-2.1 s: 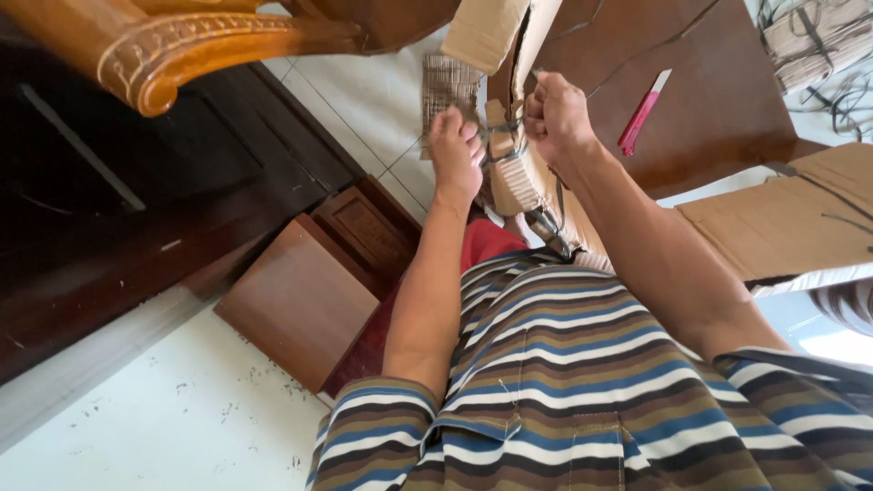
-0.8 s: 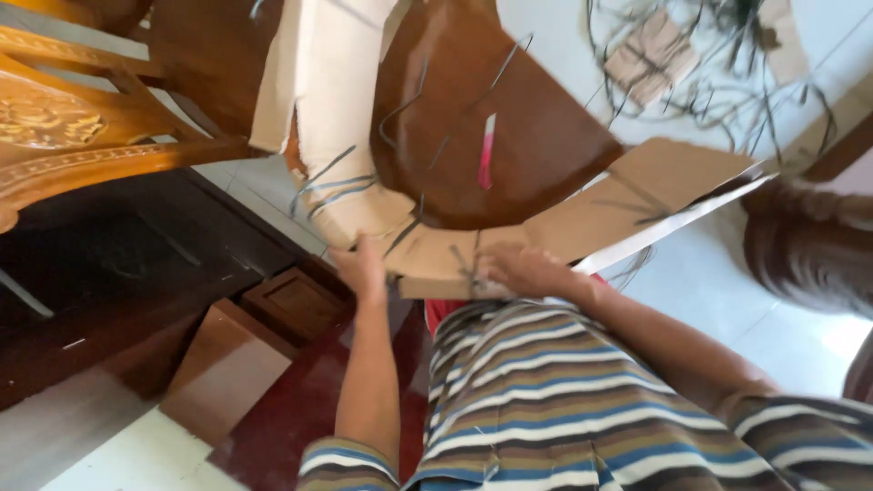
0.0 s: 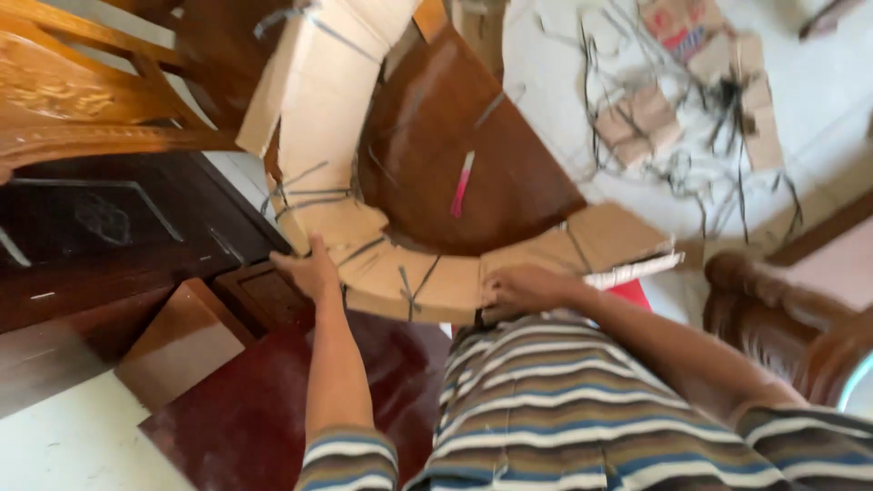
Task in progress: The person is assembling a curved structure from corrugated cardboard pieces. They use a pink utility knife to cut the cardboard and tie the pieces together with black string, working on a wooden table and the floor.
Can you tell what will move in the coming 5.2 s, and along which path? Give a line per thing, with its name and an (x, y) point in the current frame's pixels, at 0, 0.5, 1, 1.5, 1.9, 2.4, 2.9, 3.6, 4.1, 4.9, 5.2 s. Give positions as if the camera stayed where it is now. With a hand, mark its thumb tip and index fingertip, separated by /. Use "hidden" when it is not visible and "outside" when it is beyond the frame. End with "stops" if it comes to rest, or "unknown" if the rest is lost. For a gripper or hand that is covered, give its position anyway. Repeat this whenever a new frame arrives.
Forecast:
black plastic string: (379, 147) (379, 147) (379, 147) (379, 147) (379, 147) (379, 147) (379, 147) (365, 129) (376, 125) (376, 145) (369, 141)
left hand: (316, 238)/(274, 256) (444, 271)/(401, 310) (441, 286)/(406, 317) (496, 292)/(466, 323) (492, 287)/(468, 323) (492, 284)/(472, 321) (489, 288)/(470, 326) (491, 283)/(474, 322) (490, 280)/(475, 320) (481, 279)/(468, 319) (484, 276)/(471, 317)
right hand: (476, 304)/(472, 290) (576, 265)/(558, 267) (585, 213)/(565, 222) (635, 94)/(618, 106) (588, 47)/(581, 60) (506, 80)/(505, 85) (438, 86)/(427, 79) (423, 112)/(431, 106) (403, 128)/(414, 120) (433, 125)/(438, 115) (408, 130)/(412, 121)

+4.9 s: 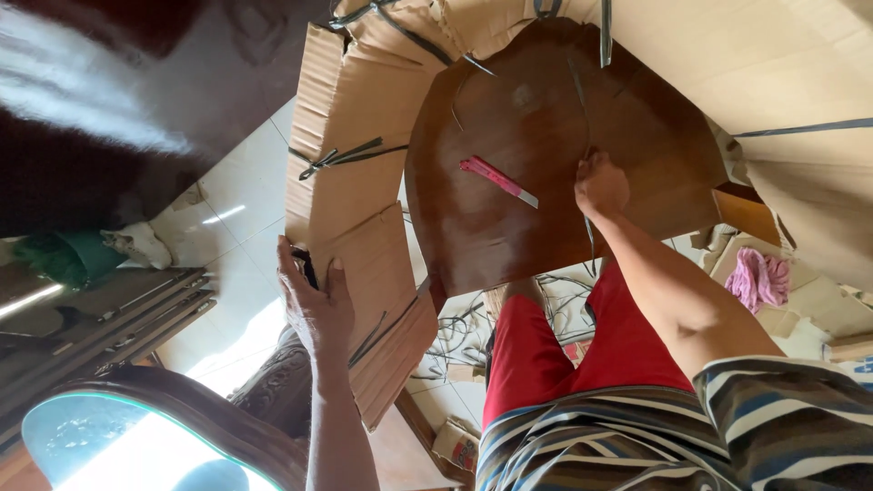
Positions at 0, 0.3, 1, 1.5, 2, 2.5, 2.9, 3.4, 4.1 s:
black plastic string: (581, 109) (592, 98) hidden hidden hidden outside outside outside hidden
left hand: (334, 259)/(277, 240) (337, 262)/(280, 242) (586, 145)/(556, 61) outside outside outside outside outside outside
right hand: (584, 161)/(594, 169) (595, 122)/(604, 129) (804, 156)/(779, 130) (797, 37)/outside outside outside/(583, 24) outside/(587, 3) outside (767, 1)/(820, 1)

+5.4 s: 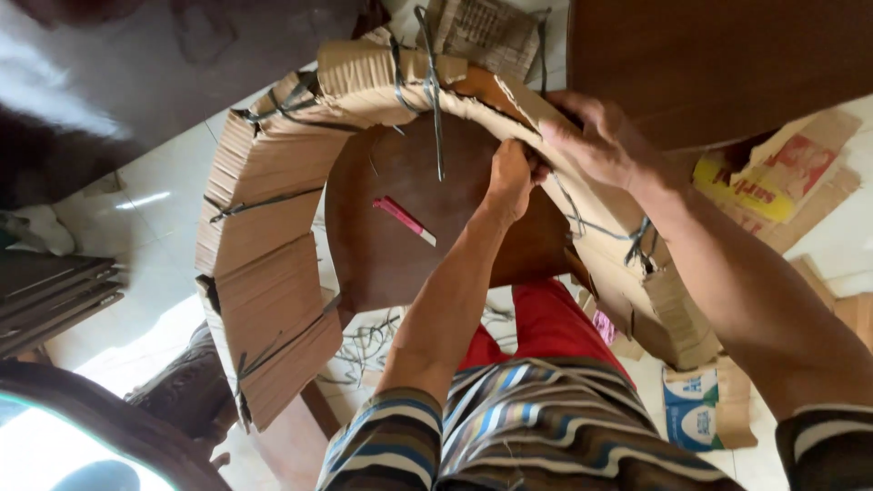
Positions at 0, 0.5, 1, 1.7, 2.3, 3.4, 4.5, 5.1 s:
black plastic string: (540, 143) (556, 82) (543, 103) (582, 71) (600, 47) (546, 51) (622, 96) (640, 133)
left hand: (523, 147)/(536, 153) (522, 142)/(533, 148) (554, 106)/(538, 140) (526, 97)/(541, 89) (532, 88)/(544, 117) (576, 67)/(584, 110) (590, 117)/(614, 87) (600, 136)/(601, 138)
right hand: (530, 132)/(532, 106) (565, 101)/(563, 101) (560, 118)/(548, 115) (582, 65)/(578, 100) (645, 29)/(629, 41) (584, 42)/(591, 81) (567, 67)/(610, 115) (587, 36)/(584, 54)

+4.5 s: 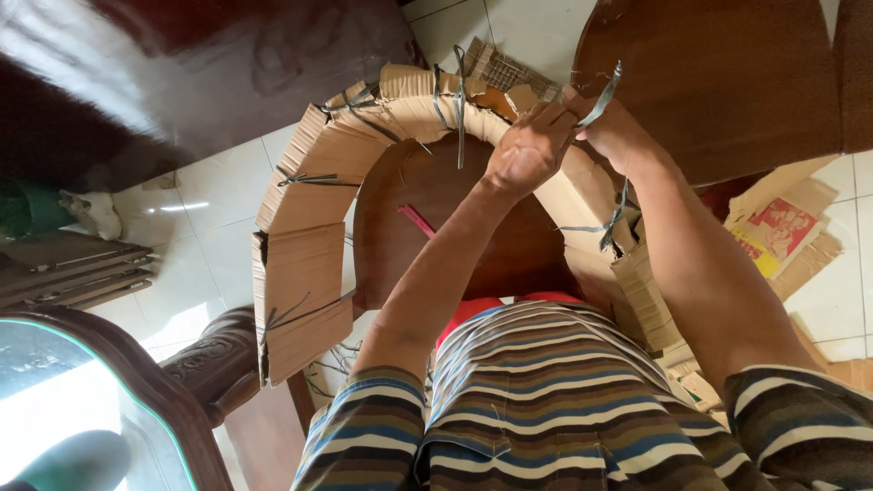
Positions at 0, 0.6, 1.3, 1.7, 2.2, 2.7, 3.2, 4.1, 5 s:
black plastic string: (595, 112) (607, 138) (587, 149) (555, 100) (543, 146) (554, 121) (535, 140) (572, 135) (574, 129)
left hand: (574, 129)/(590, 108) (578, 138)/(579, 140) (562, 140)/(572, 134) (571, 129)/(569, 128) (503, 135)/(506, 176) (542, 143)/(540, 152) (529, 78)/(529, 102) (556, 112)/(564, 122) (560, 122)/(562, 138)
right hand: (555, 87)/(585, 123) (571, 70)/(568, 82) (574, 102)/(558, 104) (606, 86)/(606, 94) (605, 83)/(610, 72) (576, 102)/(569, 101) (537, 152)/(541, 145) (599, 128)/(594, 115) (589, 131)/(589, 122)

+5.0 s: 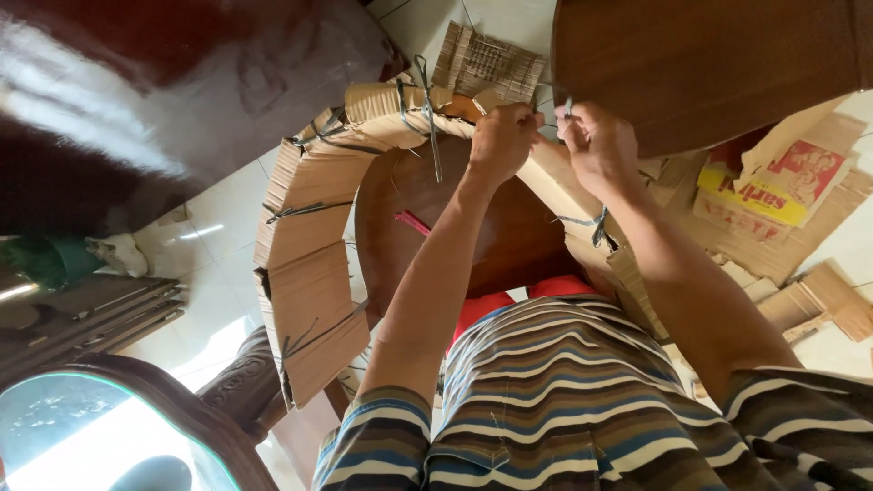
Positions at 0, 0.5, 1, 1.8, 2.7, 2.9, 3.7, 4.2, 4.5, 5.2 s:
black plastic string: (548, 123) (544, 125) (539, 125) (538, 128) (532, 137) (530, 141) (534, 139) (521, 156) (521, 156) hidden
left hand: (533, 117)/(539, 132) (536, 117)/(541, 125) (534, 119)/(542, 126) (536, 143)/(511, 108) (493, 164)/(483, 148) (512, 176)/(522, 164) (515, 146)/(512, 172) (475, 256)/(478, 249) (456, 331)/(464, 328) (416, 415)/(417, 414)
right hand: (563, 124)/(563, 114) (562, 134)/(557, 120) (560, 130)/(553, 120) (536, 143)/(540, 146) (567, 89)/(558, 102) (565, 79)/(552, 93) (554, 56)/(572, 70) (571, 108)/(577, 89) (612, 184)/(607, 159) (618, 236)/(651, 242)

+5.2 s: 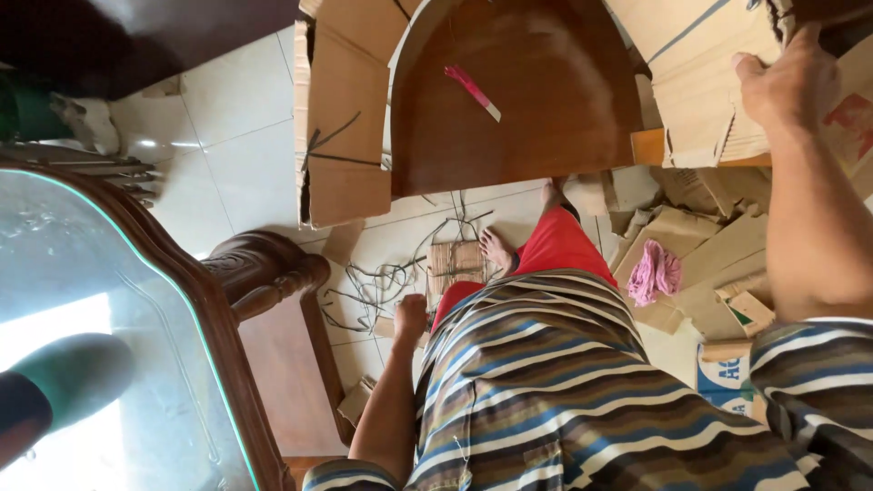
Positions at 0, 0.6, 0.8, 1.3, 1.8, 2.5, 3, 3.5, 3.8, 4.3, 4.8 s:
left hand: (422, 313)/(423, 313) (438, 295)/(446, 301) (439, 290)/(443, 290) (444, 285)/(451, 284) (459, 303)/(460, 305) (541, 345)/(543, 336) (550, 345)/(533, 341) (566, 370)/(539, 374) (536, 360)/(518, 364) (532, 371)/(526, 372) (530, 370)/(525, 370)
right hand: (740, 52)/(787, 50) (743, 56)/(790, 51) (740, 59)/(792, 46) (756, 108)/(810, 88) (758, 96)/(803, 92) (780, 76)/(797, 101) (783, 96)/(823, 67) (658, 241)/(662, 221) (554, 269)/(550, 257) (483, 245)/(480, 234) (471, 234)/(467, 232)

